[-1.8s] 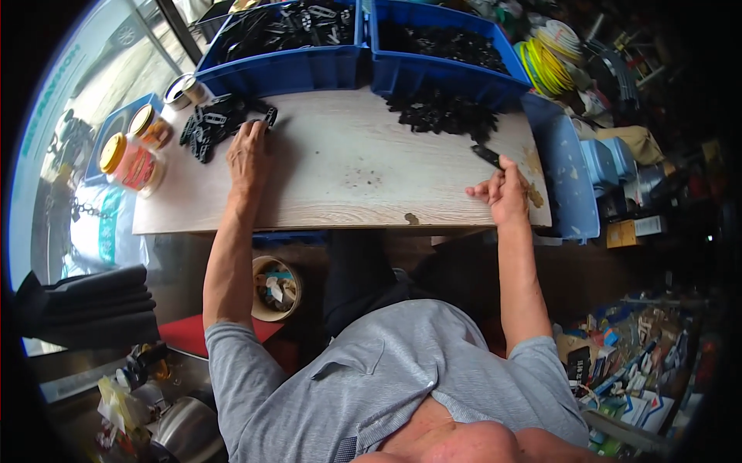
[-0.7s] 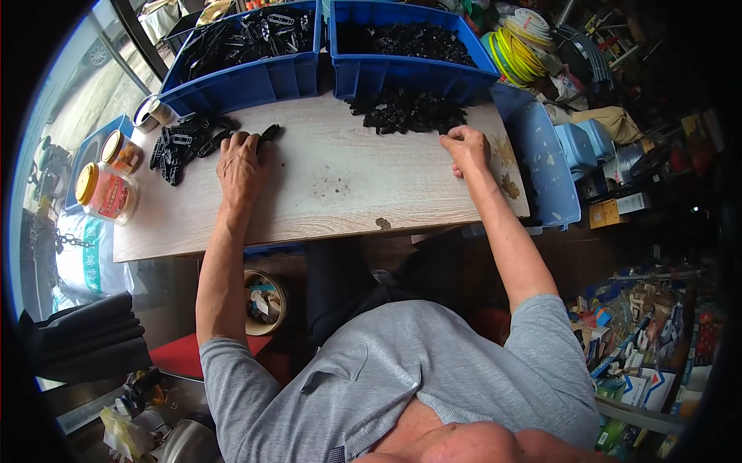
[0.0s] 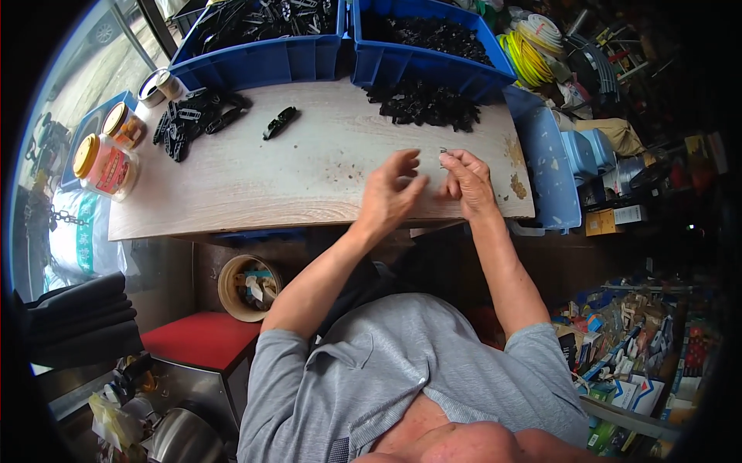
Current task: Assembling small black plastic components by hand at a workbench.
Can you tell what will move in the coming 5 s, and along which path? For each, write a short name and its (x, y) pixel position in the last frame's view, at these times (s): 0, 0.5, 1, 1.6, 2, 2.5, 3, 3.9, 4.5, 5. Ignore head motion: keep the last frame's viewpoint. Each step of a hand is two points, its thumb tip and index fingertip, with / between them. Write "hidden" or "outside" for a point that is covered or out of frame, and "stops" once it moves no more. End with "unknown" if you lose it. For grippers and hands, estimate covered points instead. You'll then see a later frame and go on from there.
black oblong plastic housing: (279, 123) (279, 123) (279, 123) (292, 121) (325, 135) (352, 149) (410, 177) (409, 174) (489, 141) hidden
small black plastic lever: (444, 150) (429, 158) (426, 168) (425, 171) (422, 170) (422, 163) (423, 171) hidden hidden hidden
left hand: (423, 176)/(416, 153) (424, 163)/(422, 163) (421, 166)/(420, 169) (296, 134)/(293, 123) (339, 163)/(341, 151) (342, 165)/(341, 147) (415, 183)/(417, 175) (405, 168)/(405, 172) (235, 125)/(229, 106) (275, 134)/(270, 116)
right hand: (444, 157)/(443, 156) (433, 163)/(427, 159) (433, 168)/(431, 162) (436, 166)/(432, 168) (433, 166)/(431, 168) (435, 162)/(429, 160) (430, 170)/(429, 164) (420, 166)/(425, 178) (505, 147)/(492, 157) (475, 133)/(476, 136)

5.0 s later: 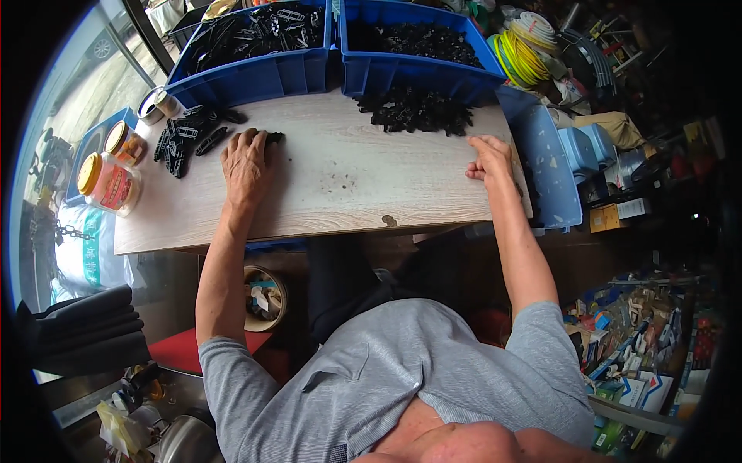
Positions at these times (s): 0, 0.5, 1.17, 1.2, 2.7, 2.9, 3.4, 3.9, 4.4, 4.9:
black oblong plastic housing: (271, 139) (274, 140) (266, 150) (266, 150) (266, 150) (266, 150) (266, 150) (369, 172) (393, 183) (392, 183)
small black plastic lever: hidden (447, 137) (433, 163) (432, 159) (440, 170) (432, 171) (413, 175) (410, 163) (408, 179) hidden
left hand: (272, 146)/(267, 129) (273, 146)/(267, 130) (425, 168)/(432, 151) (426, 167)/(433, 152) (433, 166)/(430, 164) (427, 163)/(425, 171) (325, 152)/(315, 142) (368, 180)/(366, 167) (403, 187)/(402, 179) (392, 172)/(392, 178)
right hand: (470, 136)/(472, 140) (458, 133)/(461, 136) (441, 160)/(440, 166) (439, 160)/(438, 167) (442, 173)/(440, 178) (435, 173)/(434, 175) (423, 171)/(424, 172) (421, 162)/(419, 163) (412, 174)/(412, 171) (405, 169)/(407, 177)

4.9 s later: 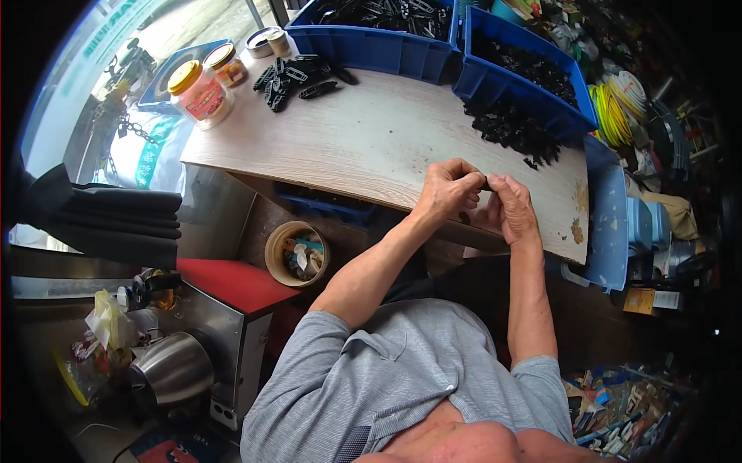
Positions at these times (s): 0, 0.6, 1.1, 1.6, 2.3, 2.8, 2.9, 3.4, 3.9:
black oblong plastic housing: (482, 183) (545, 180) hidden hidden hidden hidden hidden hidden hidden
black oblong plastic housing: (318, 89) (318, 89) (383, 104) (385, 113) (385, 113) (385, 113) (385, 113) (471, 171) (468, 177)
small black plastic lever: (531, 163) (531, 163) (531, 163) (533, 162) (487, 170) (483, 175) (481, 174) (492, 170) (481, 176)
left hand: (482, 175)/(480, 181) (368, 109)/(364, 90) (376, 110)/(375, 97) (403, 132)/(403, 116) (477, 164)/(480, 167) (434, 142)/(430, 132) (385, 117)/(378, 101) (462, 179)/(464, 167) (475, 180)/(475, 177)
right hand: (494, 176)/(492, 185) (560, 186)/(548, 206) (551, 172)/(551, 177) (532, 168)/(533, 171) (501, 171)/(492, 173) (492, 177)/(491, 176) (493, 175)/(492, 175) (496, 171)/(492, 168) (486, 174)/(487, 170)

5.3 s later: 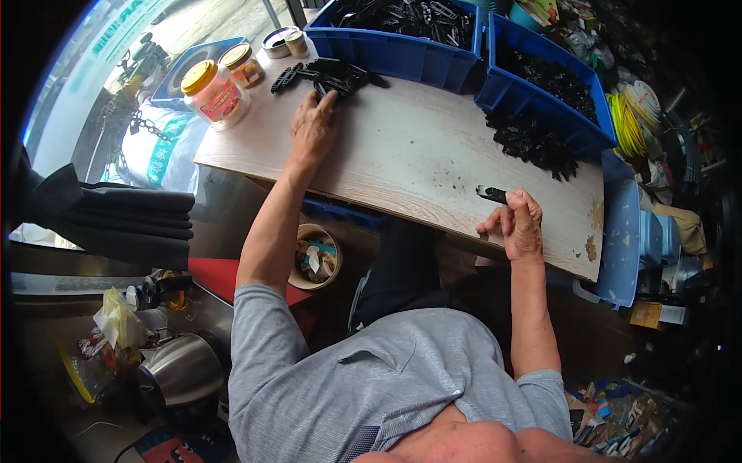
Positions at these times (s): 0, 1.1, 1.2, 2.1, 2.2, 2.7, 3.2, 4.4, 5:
black oblong plastic housing: hidden (404, 119) (413, 125) (425, 140) (425, 140) (425, 140) (425, 140) (469, 175) (490, 196)
small black plastic lever: hidden (553, 174) (553, 173) (541, 187) (524, 187) (504, 191) (498, 195) (500, 189) (503, 197)
left hand: (335, 111)/(334, 91) (400, 133)/(404, 119) (405, 136)/(410, 123) (492, 182)/(490, 178) (511, 182)/(506, 179) (497, 185)/(499, 188) (452, 166)/(449, 152) (459, 184)/(462, 170) (502, 201)/(500, 196)
right hand: (512, 193)/(514, 214) (559, 177)/(560, 179) (557, 175)/(558, 177) (541, 193)/(543, 197) (530, 195)/(531, 198) (505, 199)/(507, 194) (507, 200)/(509, 197) (510, 194)/(510, 192) (511, 201)/(512, 194)

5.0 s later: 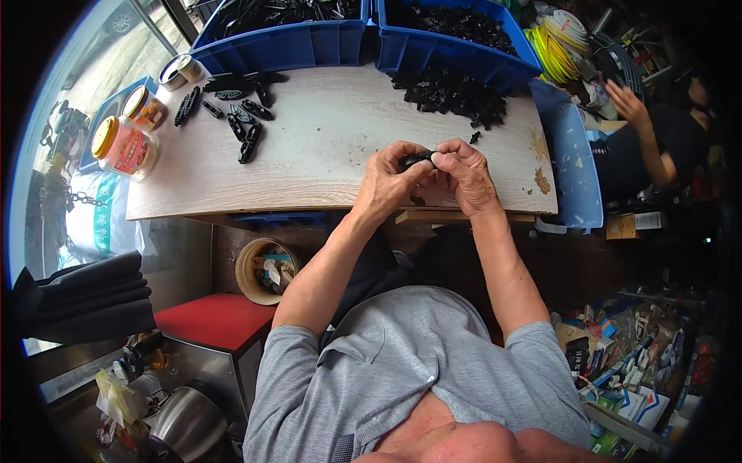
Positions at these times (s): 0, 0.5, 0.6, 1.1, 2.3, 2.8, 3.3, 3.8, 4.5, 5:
black oblong plastic housing: (416, 160) (425, 159) (431, 163) (523, 135) hidden hidden hidden hidden hidden hidden
black oblong plastic housing: (249, 144) (249, 144) (249, 144) (248, 141) (337, 136) (337, 136) (351, 130) (390, 140) (393, 156) (424, 165)
small black plastic lever: (475, 138) (475, 138) (475, 138) (475, 138) (446, 141) (442, 157) (439, 155) (442, 154) (435, 148) (439, 162)
left hand: (429, 161)/(427, 156) (419, 153)/(419, 158) (423, 156)/(423, 160) (247, 150)/(237, 142) (442, 146)/(446, 144) (438, 157)/(438, 156) (336, 143)/(336, 129) (407, 150)/(386, 140) (390, 164)/(387, 149) (433, 171)/(432, 162)
right hand: (440, 158)/(440, 151) (437, 152)/(439, 167) (438, 156)/(445, 173) (538, 137)/(526, 148) (452, 148)/(450, 148) (448, 156)/(446, 152) (449, 153)/(448, 153) (453, 150)/(453, 150) (450, 149)/(447, 144) (445, 159)/(446, 152)

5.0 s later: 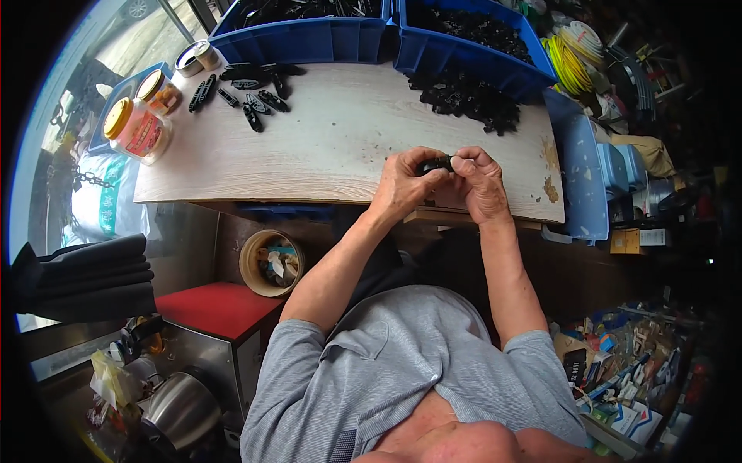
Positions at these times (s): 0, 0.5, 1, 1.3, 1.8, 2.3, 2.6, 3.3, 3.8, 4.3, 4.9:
black oblong plastic housing: (436, 166) (440, 161) (465, 158) (547, 144) hidden hidden hidden hidden hidden hidden hidden
black oblong plastic housing: (253, 117) (253, 117) (253, 117) (243, 117) (308, 135) (335, 132) stops
small black plastic lever: hidden hidden hidden hidden hidden (513, 142) (513, 143) (516, 144) (480, 153) (465, 154) (451, 162)
left hand: (445, 171)/(444, 163) (437, 155)/(438, 158) (354, 133)/(343, 124) (252, 120)/(244, 117) (299, 143)/(296, 129) (328, 143)/(323, 130) (327, 143)/(322, 132) (320, 140)/(316, 132) (454, 157)/(451, 145) (462, 149)/(464, 146) (416, 147)/(407, 139)
right hand: (457, 160)/(459, 154) (453, 152)/(452, 154) (487, 155)/(486, 176) (548, 147)/(540, 157) (507, 124)/(511, 126) (510, 124)/(512, 128) (519, 135)/(521, 139) (516, 142)/(518, 146) (486, 157)/(488, 163) (468, 155)/(467, 160) (463, 161)/(460, 159)

